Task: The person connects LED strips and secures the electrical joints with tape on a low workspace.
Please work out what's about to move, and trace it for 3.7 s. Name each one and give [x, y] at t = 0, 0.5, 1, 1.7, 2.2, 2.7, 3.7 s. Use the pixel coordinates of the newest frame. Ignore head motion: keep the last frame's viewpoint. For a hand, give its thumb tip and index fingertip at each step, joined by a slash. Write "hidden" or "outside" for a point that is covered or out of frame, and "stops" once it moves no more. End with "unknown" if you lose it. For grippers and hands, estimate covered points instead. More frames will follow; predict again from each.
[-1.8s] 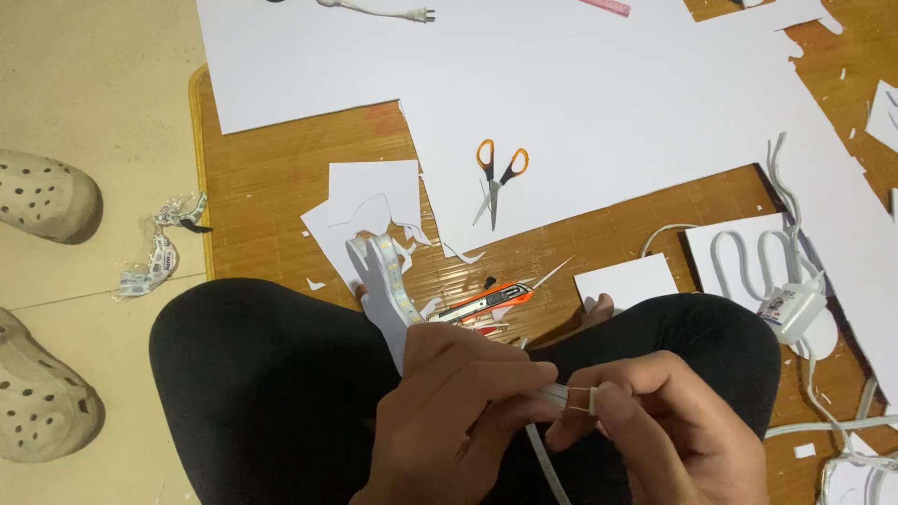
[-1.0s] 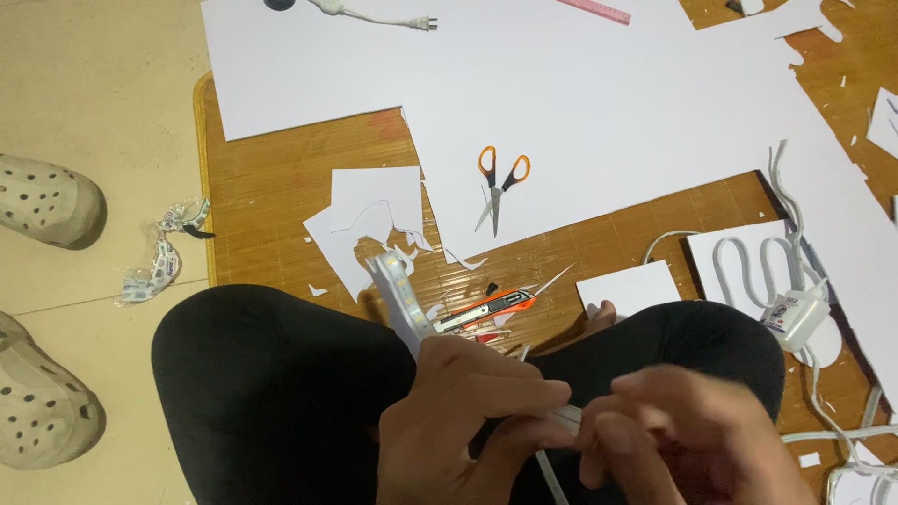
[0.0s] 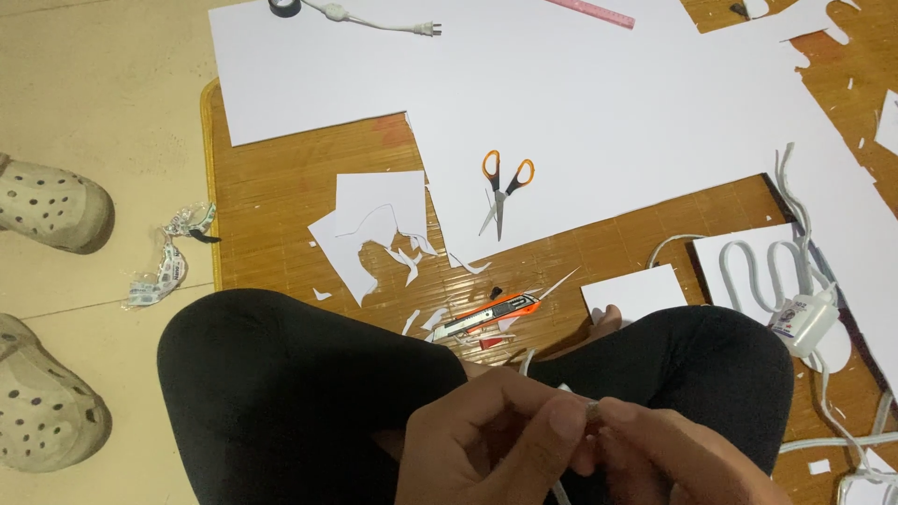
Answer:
LED strip on white cutout shape: [572, 398] [575, 402] [565, 394] [573, 431] [579, 384] [579, 387] [527, 417]
small two-pin connector: [593, 410] [593, 403] [611, 407] [639, 414] [627, 411] [625, 412] [579, 360]
left hand: [572, 409]/[573, 429] [556, 401]/[569, 429] [572, 420]/[580, 427] [548, 407]/[583, 376] [558, 405]/[586, 390] [563, 404]/[591, 392] [387, 313]/[417, 268]
right hand: [600, 456]/[608, 410] [608, 433]/[622, 397] [633, 428]/[627, 426] [673, 386]/[646, 389] [655, 390]/[635, 390] [652, 392]/[631, 395] [594, 352]/[578, 372]

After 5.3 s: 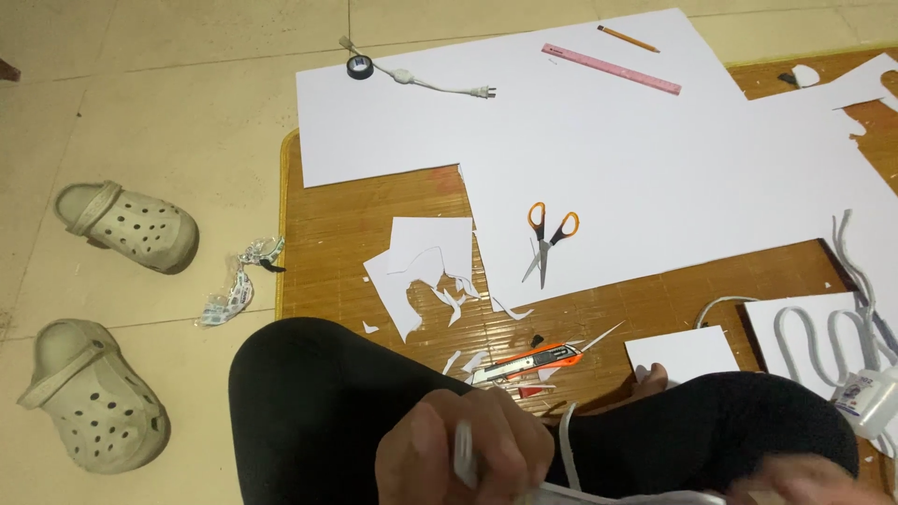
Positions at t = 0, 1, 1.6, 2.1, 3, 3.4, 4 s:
LED strip on white cutout shape: [568, 495] [609, 480] [623, 465] [636, 470] [581, 453] [582, 452] [575, 448]
small two-pin connector: hidden [684, 433] [659, 424] [654, 421] [663, 423] [665, 425] [639, 422]
left hand: [420, 412]/[510, 461] [466, 395]/[517, 437] [555, 430]/[550, 452] [579, 453]/[571, 463] [464, 352]/[504, 385] [461, 353]/[504, 372] [458, 350]/[504, 370]
right hand: [753, 458]/[726, 453] [712, 426]/[685, 425] [685, 416]/[666, 415] [680, 414]/[657, 416] [688, 419]/[652, 420] [692, 418]/[656, 431] [660, 421]/[630, 427]

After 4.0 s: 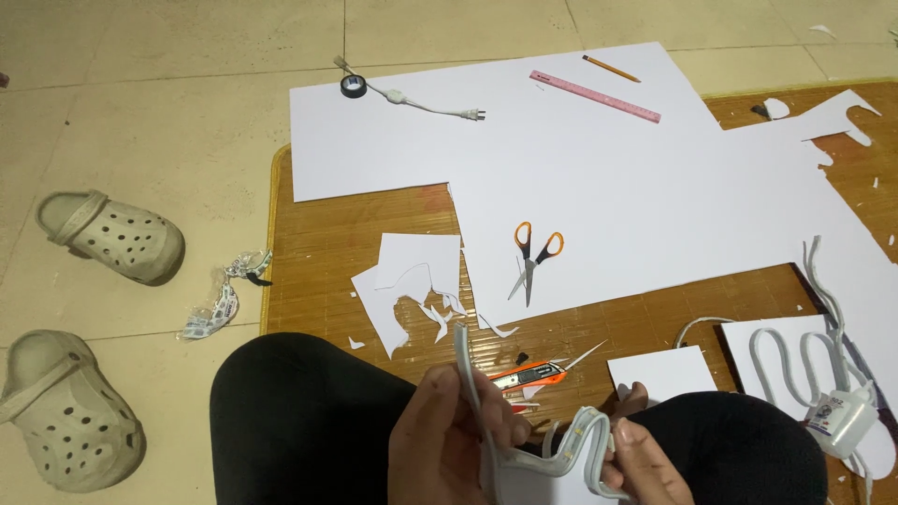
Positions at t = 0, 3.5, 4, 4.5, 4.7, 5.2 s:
LED strip on white cutout shape: [550, 469] hidden hidden [611, 472] [619, 467] [613, 402]
small two-pin connector: [612, 442] outside outside outside outside [629, 399]
right hand: [631, 440]/[603, 447] outside outside outside outside [648, 407]/[630, 410]

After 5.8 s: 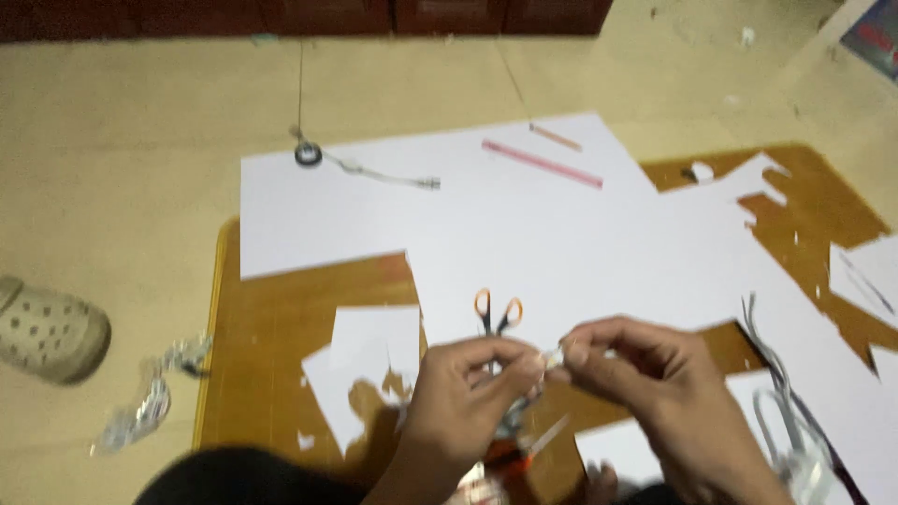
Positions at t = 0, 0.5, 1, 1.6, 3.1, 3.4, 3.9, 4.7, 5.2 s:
LED strip on white cutout shape: [516, 410] [495, 331] [490, 306] [484, 304] [471, 307] [473, 306] [492, 309] [488, 304] [475, 306]
small two-pin connector: [560, 355] [505, 327] [500, 302] [514, 298] [518, 314] [522, 316] [532, 334] [527, 330] [515, 311]
left hand: [535, 373]/[550, 378] [486, 333]/[491, 338] [478, 312]/[481, 314] [484, 301]/[491, 293] [487, 291]/[492, 311] [491, 297]/[493, 311] [494, 306]/[489, 313] [488, 300]/[492, 311] [487, 295]/[494, 309]
right hand: [576, 371]/[561, 363] [517, 328]/[509, 325] [513, 306]/[504, 292] [528, 295]/[523, 296] [525, 310]/[529, 314] [532, 307]/[536, 315] [546, 340]/[564, 347] [539, 328]/[534, 353] [524, 307]/[528, 311]

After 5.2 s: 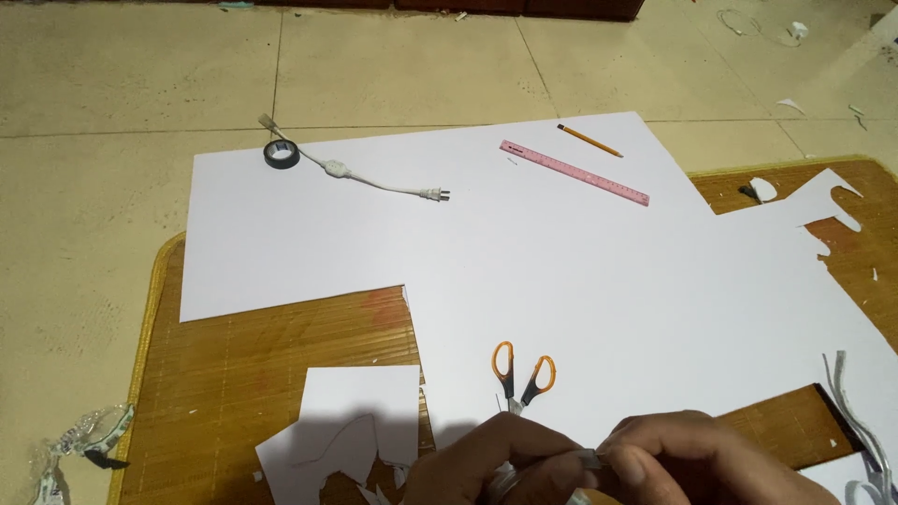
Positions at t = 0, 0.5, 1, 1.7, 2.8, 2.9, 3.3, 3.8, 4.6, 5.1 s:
LED strip on white cutout shape: [540, 474] [533, 477] [534, 469] [540, 468] [522, 461] [522, 458] [546, 447] [550, 444] [543, 432] [537, 429]
small two-pin connector: [600, 457] [599, 453] [592, 444] [555, 426] [569, 427] [567, 425] [560, 438] [561, 437] [550, 425] [542, 418]
left hand: [570, 466]/[573, 473] [574, 464]/[570, 486] [562, 456]/[562, 478] [530, 438]/[533, 436] [514, 411]/[536, 458] [518, 419]/[533, 452] [550, 454]/[538, 461] [543, 459]/[534, 460] [534, 443]/[532, 455] [530, 428]/[534, 446]
right hand: [619, 457]/[623, 459] [611, 441]/[616, 456] [607, 444]/[606, 453] [578, 421]/[554, 425] [587, 419]/[565, 439] [587, 419]/[566, 438] [584, 432]/[565, 442] [575, 433]/[559, 454] [564, 422]/[549, 444] [551, 420]/[544, 443]

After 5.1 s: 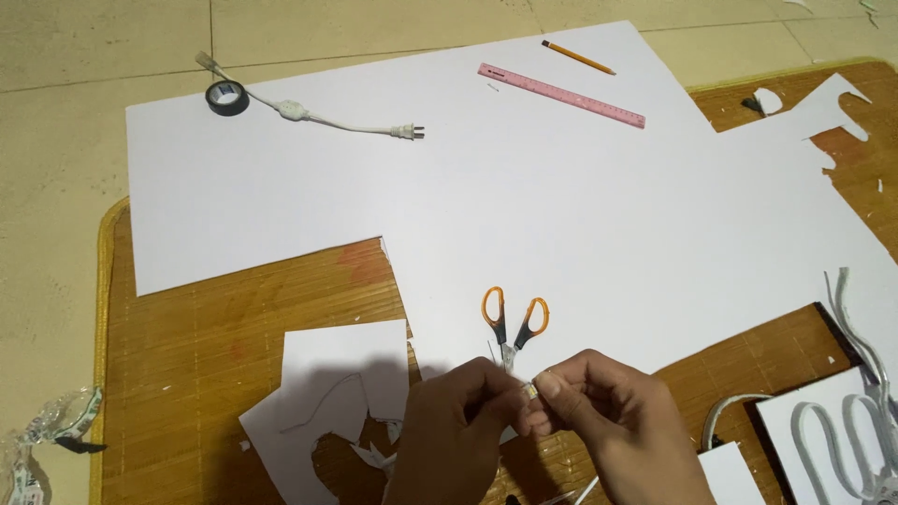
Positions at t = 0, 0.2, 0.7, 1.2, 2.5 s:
LED strip on white cutout shape: [528, 398] [526, 395] [522, 396] [524, 396] [522, 426]
small two-pin connector: [533, 386] [533, 383] [530, 385] [532, 386] [534, 409]
left hand: [520, 397]/[525, 418] [518, 396]/[521, 416] [512, 402]/[518, 418] [516, 399]/[525, 417] [524, 421]/[524, 446]
right hand: [543, 388]/[536, 413] [542, 387]/[533, 407] [540, 394]/[529, 412] [545, 391]/[527, 414] [542, 407]/[545, 436]

